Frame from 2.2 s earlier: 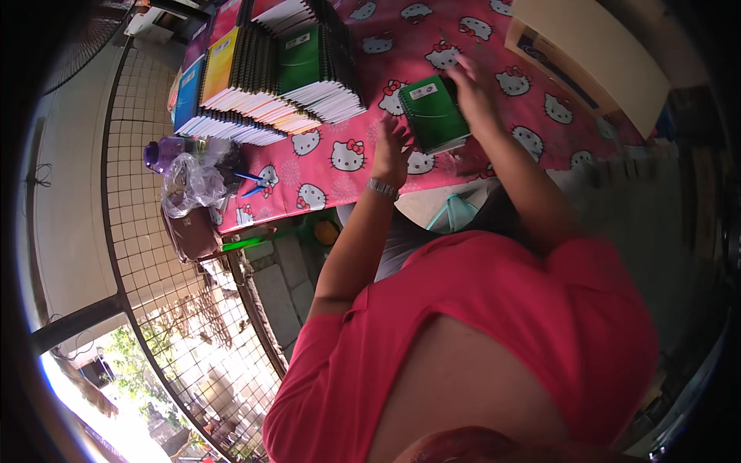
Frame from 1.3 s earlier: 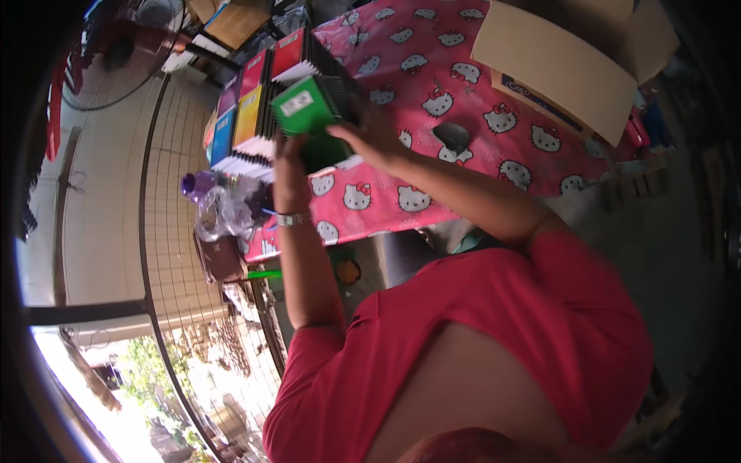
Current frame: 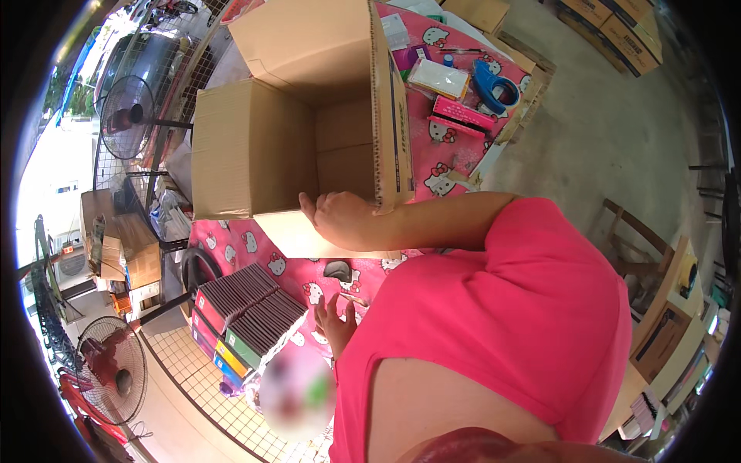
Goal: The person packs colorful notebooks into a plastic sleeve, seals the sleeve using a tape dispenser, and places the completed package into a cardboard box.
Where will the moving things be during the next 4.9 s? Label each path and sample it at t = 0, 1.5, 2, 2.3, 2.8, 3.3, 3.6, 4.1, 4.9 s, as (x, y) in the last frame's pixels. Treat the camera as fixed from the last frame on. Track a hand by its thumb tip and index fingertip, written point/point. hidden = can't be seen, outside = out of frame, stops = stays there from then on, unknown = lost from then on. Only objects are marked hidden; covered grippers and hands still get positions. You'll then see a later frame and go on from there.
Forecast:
open cardboard box: (318, 139) outside (412, 154) (375, 391) outside (354, 416) (353, 414) (349, 411) (368, 431)
left hand: (350, 304)/(334, 296) (345, 171)/(333, 161) (287, 199)/(256, 195) (274, 416)/(263, 434) outside (430, 398)/(425, 396) (437, 371)/(434, 370) (450, 360)/(447, 359) (391, 411)/(375, 430)
right hand: (335, 219)/(309, 195) outside unknown

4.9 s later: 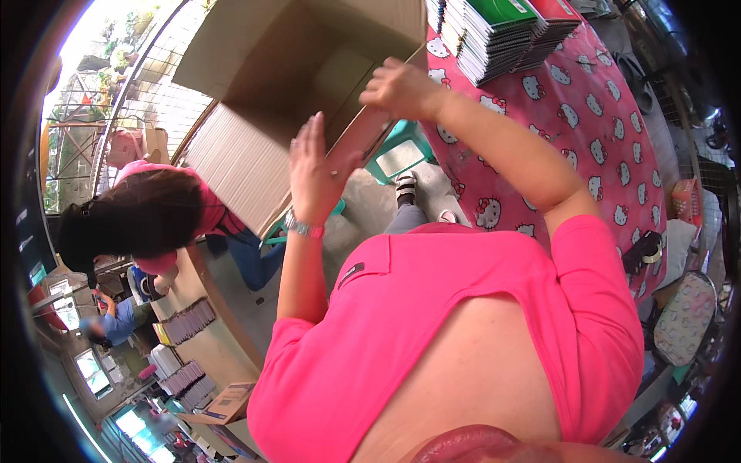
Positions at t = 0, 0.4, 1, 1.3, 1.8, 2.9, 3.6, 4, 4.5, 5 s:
open cardboard box: (307, 98) (305, 81) (311, 92) (347, 95) (331, 92) (321, 111) (326, 102) (316, 104) (332, 84) (329, 83)
clear plastic sleeves: hidden hidden hidden hidden hidden outside outside outside (495, 25) (606, 137)
left hand: (347, 153)/(321, 120) (273, 138)/(279, 125) (274, 127)/(277, 116) (290, 128)/(294, 114) (280, 131)/(285, 118) (282, 141)/(283, 131) (287, 134)/(286, 123) (283, 138)/(284, 127) (288, 127)/(289, 120) (273, 106)/(277, 103)
right hand: (381, 103)/(379, 102) (296, 156)/(290, 137) (415, 94)/(418, 81) (439, 94)/(442, 88) outside outside (442, 6)/(443, 9) outside outside (610, 188)/(610, 189)

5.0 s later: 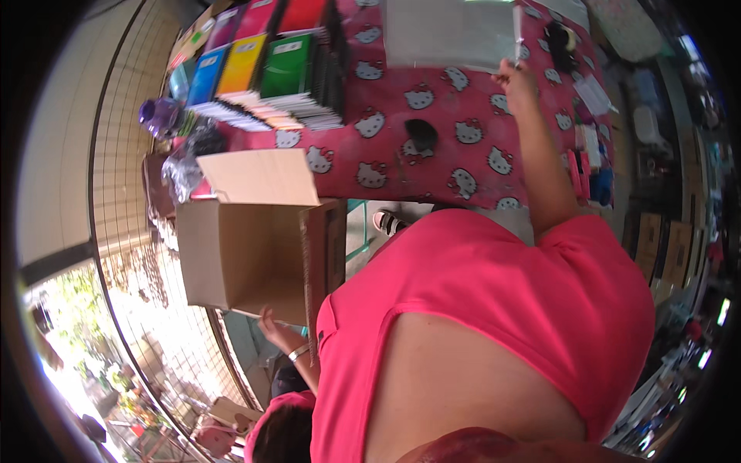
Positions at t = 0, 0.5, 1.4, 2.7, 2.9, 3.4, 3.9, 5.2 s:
open cardboard box: (264, 249) (245, 253) stops
clear plastic sleeves: (452, 32) (480, 104) (481, 103) (469, 86) (469, 85) (470, 85) (466, 85) (474, 90)
black tape dispenser: (562, 46) (562, 46) (562, 46) (562, 46) (562, 46) (562, 46) (562, 46) (546, 51)
left hand: (265, 318)/(263, 311) (355, 130)/(357, 118) (421, 91)/(422, 98) (427, 98)/(416, 84) (450, 141)/(445, 113) (445, 119)/(441, 117) (438, 110)/(428, 99) (485, 97)/(474, 72)
right hand: (500, 59)/(501, 58) (515, 113)/(520, 106) (499, 91)/(496, 87) (462, 127)/(458, 96) (464, 133)/(459, 98) (472, 133)/(458, 109) (459, 75)/(464, 86) (547, 71)/(556, 73)

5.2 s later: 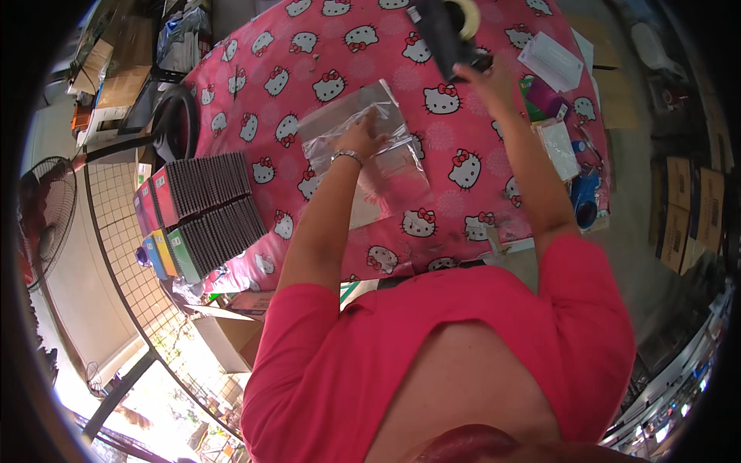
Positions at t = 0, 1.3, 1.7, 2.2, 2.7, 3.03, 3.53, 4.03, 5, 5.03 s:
clear plastic sleeves: (361, 150) (370, 178) stops
black tape dispenser: (447, 35) (393, 99) stops
left hand: (390, 138)/(371, 108) (445, 167)/(438, 152) (619, 215)/(626, 205) (671, 192)/(672, 184) (673, 179)/(670, 171) (667, 151)/(661, 143) (656, 64)/(649, 58) (635, 55)/(629, 59) outside outside
right hand: (456, 68)/(478, 58) (583, 325)/(593, 318) (662, 282)/(667, 273) (668, 277)/(666, 273) (691, 213)/(688, 211) (686, 147)/(683, 145) (674, 86)/(672, 86) outside unknown

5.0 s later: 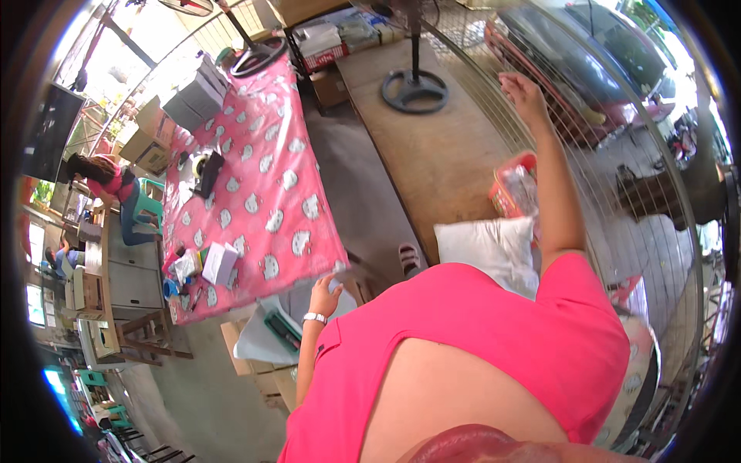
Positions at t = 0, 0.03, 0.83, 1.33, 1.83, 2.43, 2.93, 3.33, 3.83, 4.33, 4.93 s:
left hand: (340, 286)/(331, 274) (337, 280)/(328, 268) (308, 222)/(285, 225) (303, 209)/(277, 218) (310, 187)/(282, 202) (349, 255)/(314, 261) (360, 344)/(353, 348) (450, 435)/(449, 436) (451, 462)/(453, 461) outside outside
right hand: (503, 81)/(499, 78) (495, 62)/(492, 60) outside outside outside (358, 50)/(355, 47) (351, 263)/(339, 259) (349, 393)/(339, 390) (373, 368)/(371, 361) (319, 399)/(320, 392) (264, 404)/(267, 398)

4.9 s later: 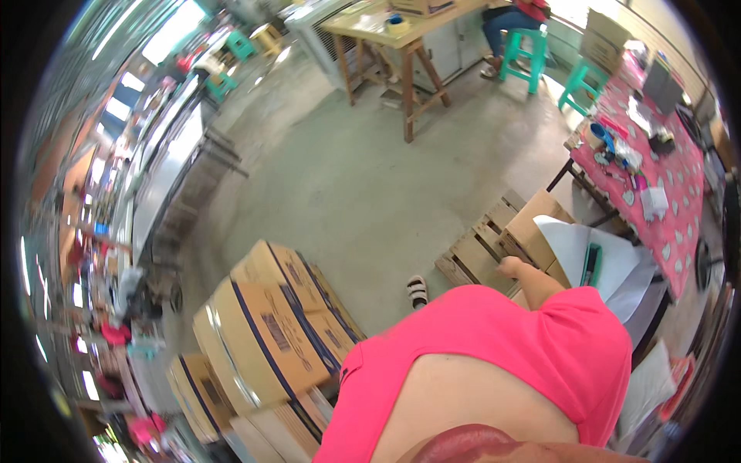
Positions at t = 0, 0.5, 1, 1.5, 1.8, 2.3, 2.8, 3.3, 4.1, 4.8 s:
clear plastic sleeves: (641, 116) (641, 116) (641, 116) (641, 116) (641, 116) (641, 116) (651, 117) (645, 133) (653, 119) (660, 57)
black tape dispenser: (662, 141) (662, 141) (662, 141) (662, 141) (662, 141) (662, 141) (666, 139) (671, 151) (673, 124) (673, 124)
left hand: (365, 360)/(363, 360) (304, 188)/(305, 191) (384, 127)/(382, 130) (480, 39)/(482, 42) outside unknown
right hand: (497, 273)/(503, 272) (492, 271)/(494, 268) (486, 139)/(489, 143) (524, 155)/(525, 160) (533, 136)/(533, 141) (628, 113)/(631, 118) (655, 146)/(668, 163) (658, 162)/(666, 176) (644, 120)/(651, 124) (677, 79)/(679, 82)

